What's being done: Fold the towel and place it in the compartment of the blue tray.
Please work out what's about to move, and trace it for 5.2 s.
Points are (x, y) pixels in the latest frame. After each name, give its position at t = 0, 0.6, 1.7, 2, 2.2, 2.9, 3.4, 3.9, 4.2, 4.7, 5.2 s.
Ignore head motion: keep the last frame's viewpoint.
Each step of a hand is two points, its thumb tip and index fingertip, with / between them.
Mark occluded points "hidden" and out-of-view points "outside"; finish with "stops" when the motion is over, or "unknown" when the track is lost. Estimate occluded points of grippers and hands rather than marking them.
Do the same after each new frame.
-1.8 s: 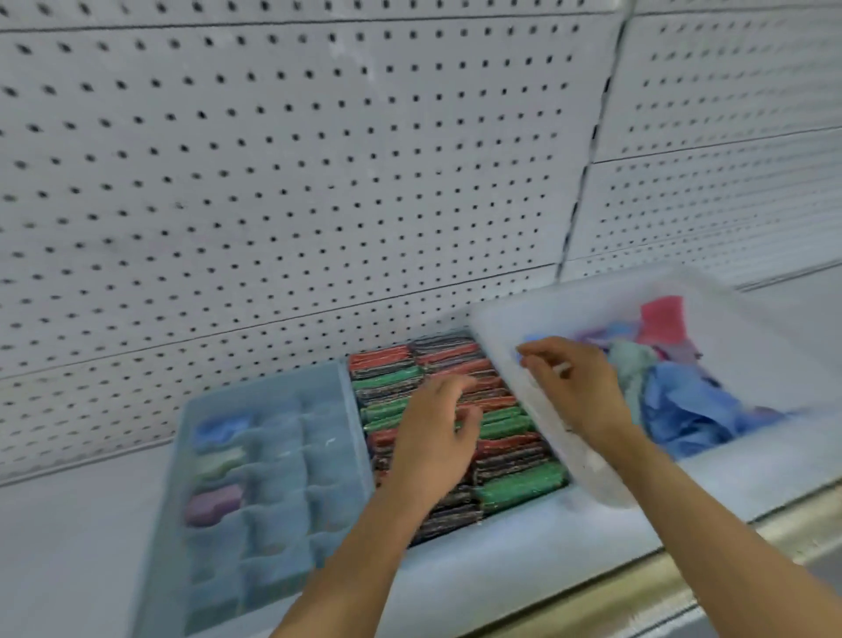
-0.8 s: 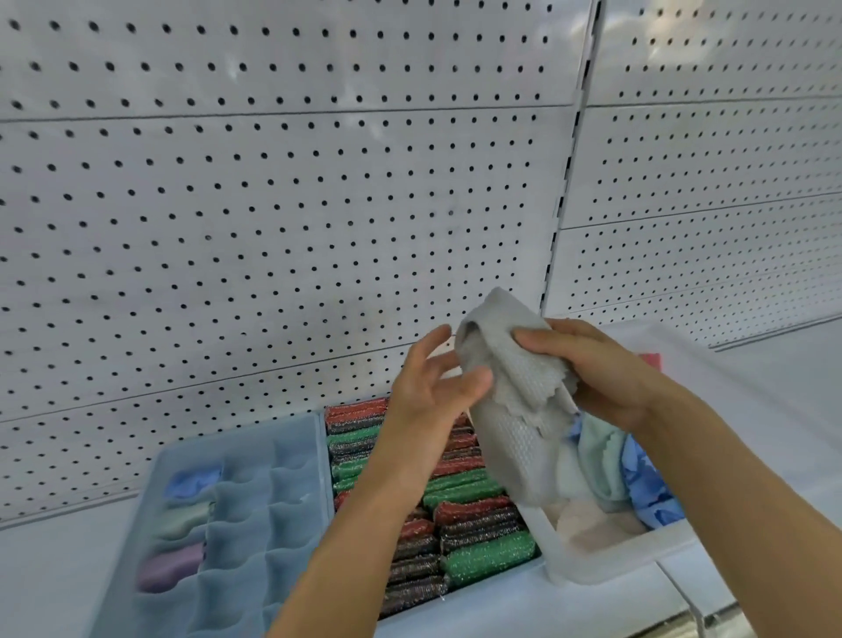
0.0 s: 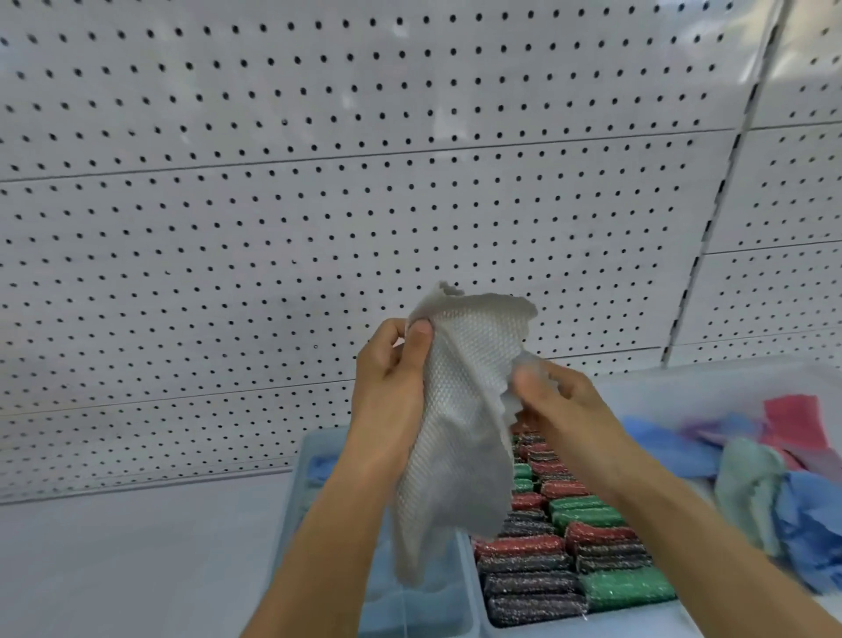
gray towel: (460, 414) (456, 425) (436, 474) (432, 479) (434, 449) (423, 434) (424, 463) (411, 427) (419, 383) (443, 371) (405, 448)
left hand: (424, 318)/(439, 338) (436, 388)/(421, 403) (420, 352)/(421, 342) (412, 371)/(449, 343) (405, 370)/(333, 309) (380, 322)/(372, 333) (407, 322)/(429, 331) (409, 333)/(412, 300) (464, 407)/(461, 394) (449, 397)/(435, 436) (392, 405)/(390, 421)
right hand: (507, 359)/(476, 383) (466, 323)/(440, 332) (425, 341)/(419, 343) (418, 354)/(412, 342) (437, 332)/(435, 333) (471, 321)/(477, 327) (426, 325)/(417, 334) (413, 355)/(418, 310) (415, 294)/(409, 272) (434, 269)/(425, 243) (430, 508)/(411, 478)

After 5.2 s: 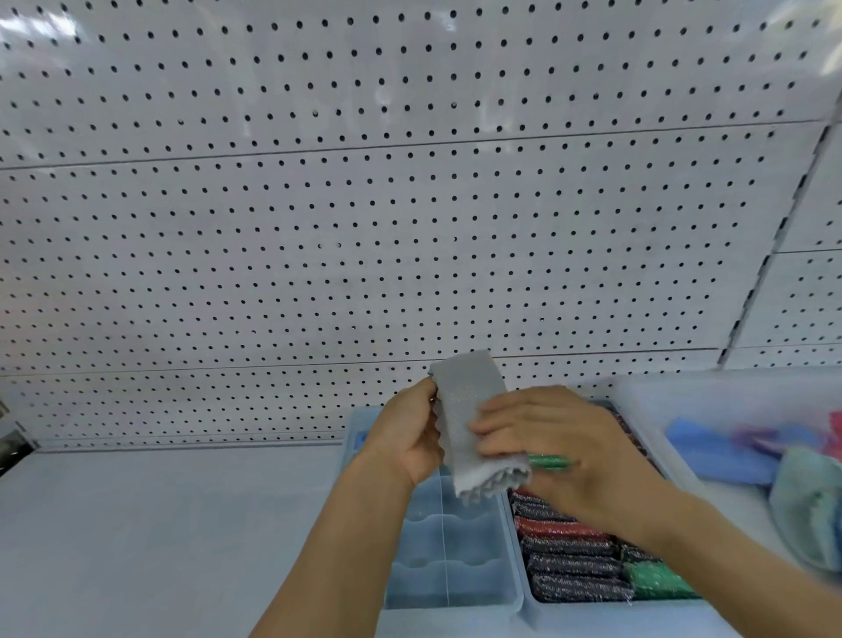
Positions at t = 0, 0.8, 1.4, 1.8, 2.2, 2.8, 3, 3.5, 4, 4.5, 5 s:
gray towel: (463, 424) (514, 428) (512, 442) (496, 417) (478, 417) (392, 465) (366, 501) (351, 548) (371, 543) stops
light blue towel: (720, 455) (720, 455) (720, 455) (720, 455) (720, 455) (720, 455) (720, 455) (720, 455) (720, 455) (720, 455) (682, 454)
left hand: (447, 385)/(446, 398) (445, 361)/(502, 395) (473, 394)/(502, 387) (487, 406)/(489, 392) (468, 416)/(479, 400) (377, 485)/(390, 444) (353, 516)/(367, 476) (349, 583)/(349, 482) (382, 510)/(381, 480) (736, 522)/(720, 476) (735, 505)/(723, 479)
right hand: (491, 478)/(474, 448) (507, 370)/(500, 382) (519, 403)/(510, 406) (533, 381)/(509, 368) (507, 417)/(501, 401) (405, 485)/(395, 453) (373, 522)/(367, 502) (374, 534)/(365, 530) (419, 516)/(406, 500) (747, 454)/(736, 441) (693, 469)/(685, 460)

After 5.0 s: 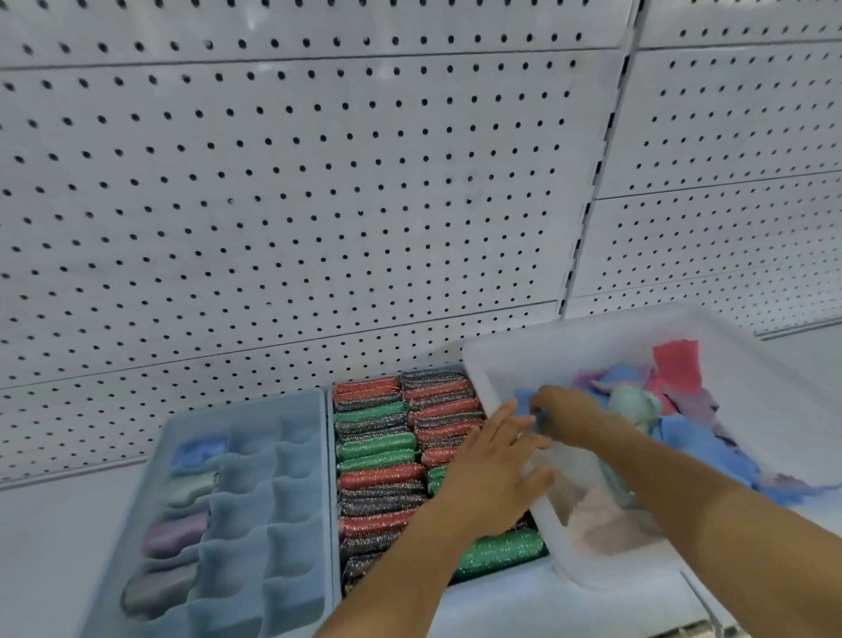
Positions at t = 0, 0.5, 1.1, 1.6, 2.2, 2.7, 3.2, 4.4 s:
light blue towel: (529, 406) (513, 374) (320, 383) (283, 419) (315, 465) (214, 459) (243, 453) (315, 491)
left hand: (549, 464)/(546, 436) (506, 357)/(483, 305) (210, 288)/(224, 282) (174, 288)/(191, 288) (279, 333)/(307, 341) (277, 293)/(268, 328) (217, 279)/(231, 294) (264, 377)/(305, 383)
right hand: (538, 420)/(533, 411) (527, 304)/(529, 324) (414, 259)/(437, 308) (378, 247)/(328, 276) (342, 299)/(275, 324) (268, 359)/(284, 325) (242, 290)/(299, 321) (285, 389)/(293, 399)

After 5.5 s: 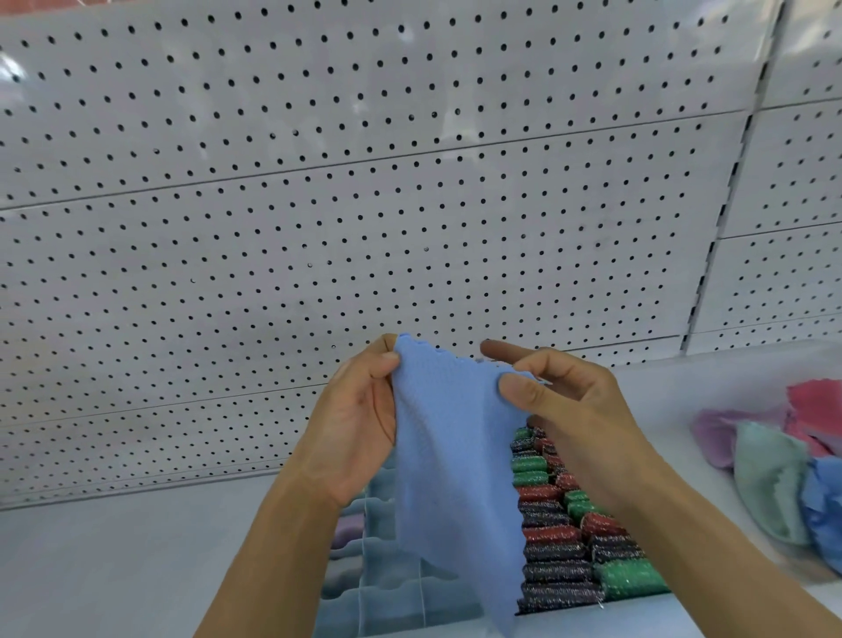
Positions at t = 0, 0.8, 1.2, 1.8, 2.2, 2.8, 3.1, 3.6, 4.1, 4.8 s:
light blue towel: (460, 467) (497, 415) (476, 423) (470, 406) (472, 409) (465, 398) (471, 444) (460, 453) (480, 426) (472, 453)
left hand: (402, 354)/(417, 365) (420, 348)/(418, 316) (424, 329)/(423, 328) (461, 313)/(455, 305) (453, 279)/(445, 268) (450, 382)/(485, 405) (422, 367)/(495, 401) (470, 421)/(478, 418) (465, 376)/(488, 380) (440, 400)/(480, 424)
right hand: (493, 388)/(510, 395) (508, 324)/(513, 284) (507, 327)/(529, 334) (484, 280)/(463, 310) (468, 332)/(455, 298) (465, 344)/(469, 334) (481, 399)/(472, 395) (502, 477)/(458, 443) (485, 377)/(462, 385) (507, 420)/(474, 442)

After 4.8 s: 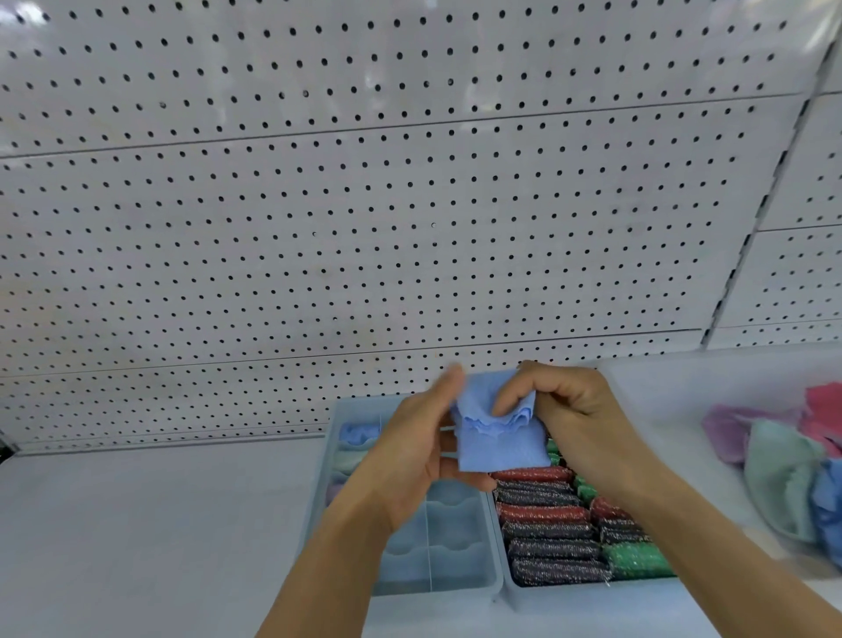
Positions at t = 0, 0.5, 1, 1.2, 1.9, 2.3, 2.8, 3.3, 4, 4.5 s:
light blue towel: (499, 426) (422, 418) (323, 465) (305, 515) (276, 581) (281, 587) (293, 591) (343, 580) stops
left hand: (468, 372)/(503, 401) (432, 408)/(446, 386) (363, 475)/(372, 430) (330, 526)/(351, 482) (315, 582)/(321, 510) (307, 583)/(318, 515) (305, 582)/(321, 517) (368, 522)/(377, 494) (717, 488)/(707, 470) (719, 487)/(710, 471)
right hand: (530, 398)/(500, 416) (477, 411)/(461, 388) (395, 468)/(393, 431) (356, 537)/(346, 507) (338, 558)/(335, 553) (340, 568)/(338, 562) (347, 569)/(340, 569) (423, 526)/(414, 515) (794, 462)/(782, 425) (782, 467)/(754, 448)

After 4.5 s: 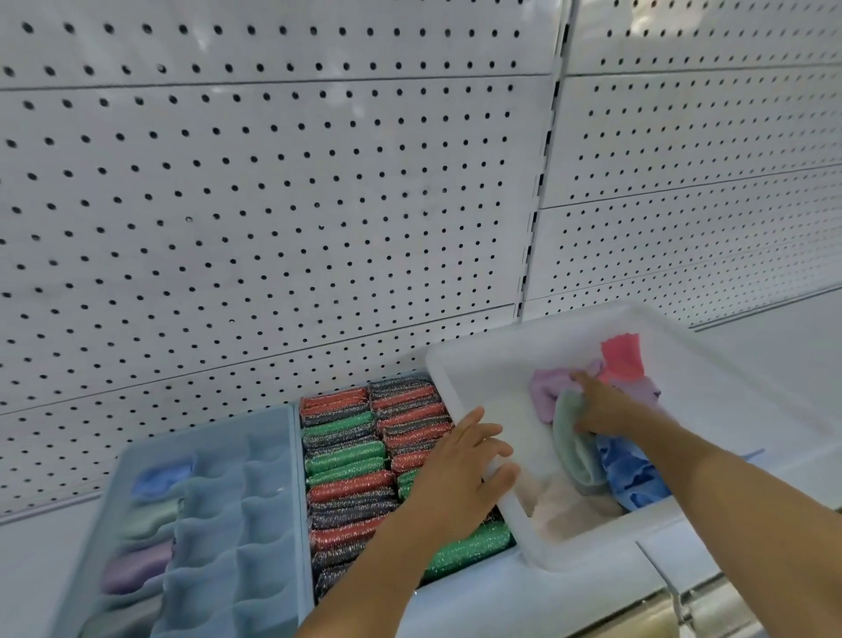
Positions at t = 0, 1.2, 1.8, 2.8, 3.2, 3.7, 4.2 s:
pale green towel: (575, 438) (342, 437) (241, 447) (242, 443) (239, 424) (162, 446) (258, 379)
left hand: (514, 461)/(513, 444) (365, 389)/(336, 330) (274, 357)/(250, 393) (165, 336)/(200, 328) (205, 320)/(190, 331) (109, 279)/(226, 294) (298, 430)/(316, 429)
right hand: (582, 418)/(563, 404) (355, 241)/(311, 325) (271, 328)/(280, 353) (292, 283)/(300, 297) (282, 306)/(305, 321) (199, 314)/(194, 296) (250, 220)/(245, 206)

